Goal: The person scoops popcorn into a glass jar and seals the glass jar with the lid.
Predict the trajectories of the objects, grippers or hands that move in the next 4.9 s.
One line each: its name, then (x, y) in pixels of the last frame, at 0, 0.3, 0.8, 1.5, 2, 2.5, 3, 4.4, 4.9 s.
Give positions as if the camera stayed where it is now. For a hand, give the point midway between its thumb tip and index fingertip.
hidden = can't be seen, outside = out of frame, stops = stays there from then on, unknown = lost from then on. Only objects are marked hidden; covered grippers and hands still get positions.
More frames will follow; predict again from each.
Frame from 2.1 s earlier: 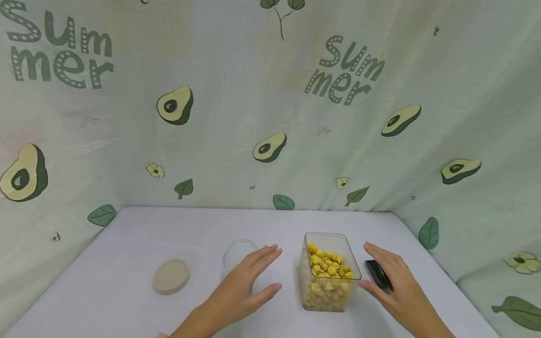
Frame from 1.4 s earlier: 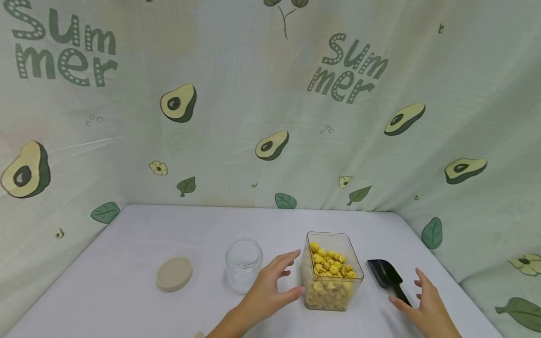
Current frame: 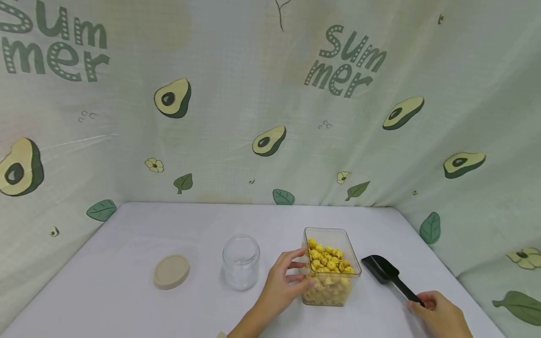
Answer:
black plastic scoop: (390, 275) (393, 273) (396, 265) (387, 235) (376, 234) (357, 238) (348, 246) (347, 250) (347, 251)
right hand: (419, 306) (424, 295) (431, 273) (422, 231) (406, 219) (373, 221) (353, 230) (367, 237) (370, 238)

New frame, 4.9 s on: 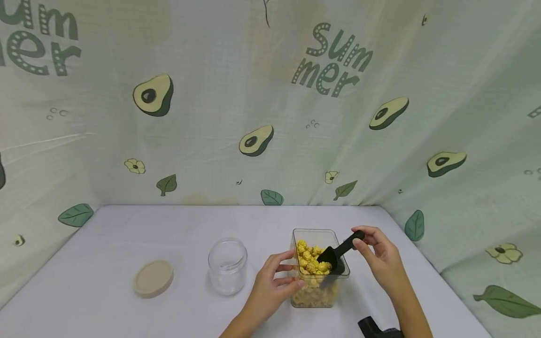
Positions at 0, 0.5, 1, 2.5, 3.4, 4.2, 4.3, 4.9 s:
right hand: (359, 239) (364, 250) (364, 251) (357, 250) (356, 251) (359, 252) (359, 252) (364, 252)

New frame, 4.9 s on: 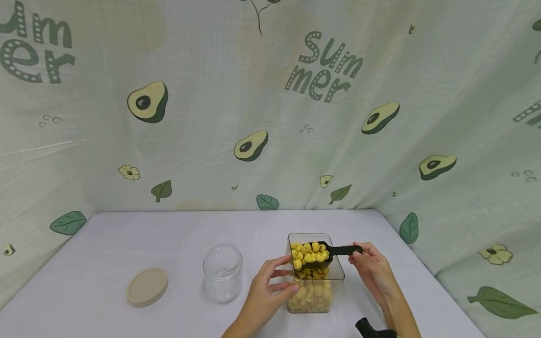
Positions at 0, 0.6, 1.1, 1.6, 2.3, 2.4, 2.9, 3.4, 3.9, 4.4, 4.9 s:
black plastic scoop: (327, 253) (326, 252) (331, 249) (334, 246) (333, 240) (333, 240) (328, 236) (320, 229) (311, 225) (295, 223) (278, 227)
left hand: (298, 275) (298, 274) (297, 274) (296, 274) (296, 273) (296, 273) (280, 273) (245, 266) (206, 262) (203, 264) (209, 268)
right hand: (358, 254) (356, 254) (362, 252) (366, 249) (366, 244) (366, 243) (362, 240) (355, 234) (345, 228) (329, 223) (312, 224)

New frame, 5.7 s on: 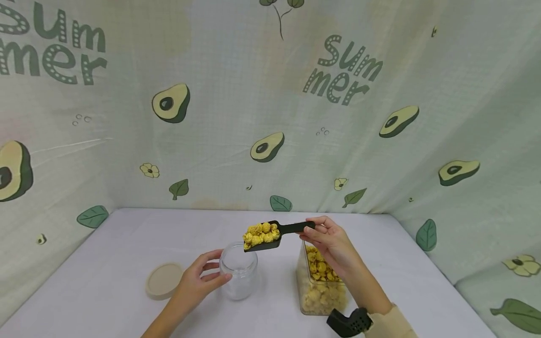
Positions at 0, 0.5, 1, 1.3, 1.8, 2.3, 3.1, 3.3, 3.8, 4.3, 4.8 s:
black plastic scoop: (277, 233) (270, 237) (266, 239) (265, 240) (264, 240) (265, 239) (272, 233) (277, 232) (299, 227) (326, 228) (347, 230)
right hand: (309, 228) (299, 230) (292, 230) (291, 230) (288, 230) (285, 229) (299, 223) (306, 223) (335, 222) (366, 227) (389, 229)

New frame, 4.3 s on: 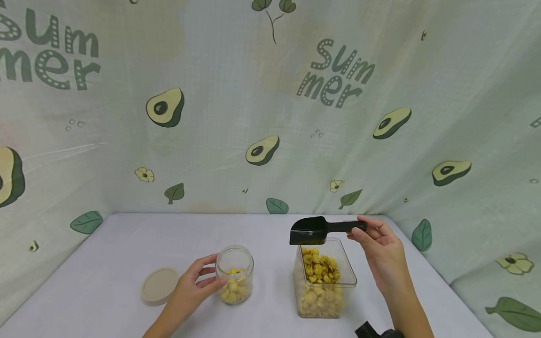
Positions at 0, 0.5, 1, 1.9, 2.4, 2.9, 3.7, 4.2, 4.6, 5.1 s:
black plastic scoop: (321, 229) (342, 231) (356, 233) (362, 235) (359, 237) (356, 242) (350, 248) (345, 251) (342, 253) (339, 256)
left hand: (222, 272) (222, 270) (221, 272) (239, 263) (287, 271) (305, 272) stops
right hand: (361, 228) (383, 230) (397, 232) (403, 233) (400, 233) (392, 235) (370, 243) (355, 243) (349, 245) (345, 246)

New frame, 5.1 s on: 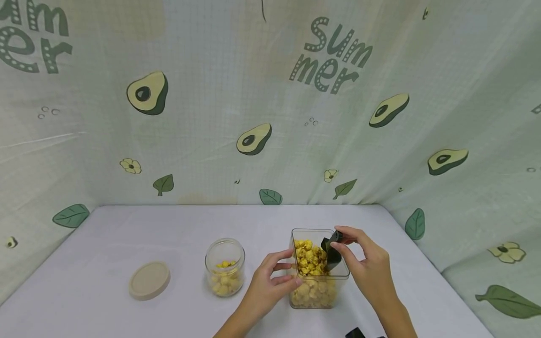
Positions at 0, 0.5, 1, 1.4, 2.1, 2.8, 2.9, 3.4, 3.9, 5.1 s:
black plastic scoop: (332, 251) (333, 250) (332, 249) (329, 246) (322, 251) (321, 253) (322, 253) (322, 253) (322, 252) (324, 249)
right hand: (339, 241) (345, 238) (351, 236) (357, 236) (346, 243) (344, 245) (345, 245) (345, 244) (345, 242) (350, 239)

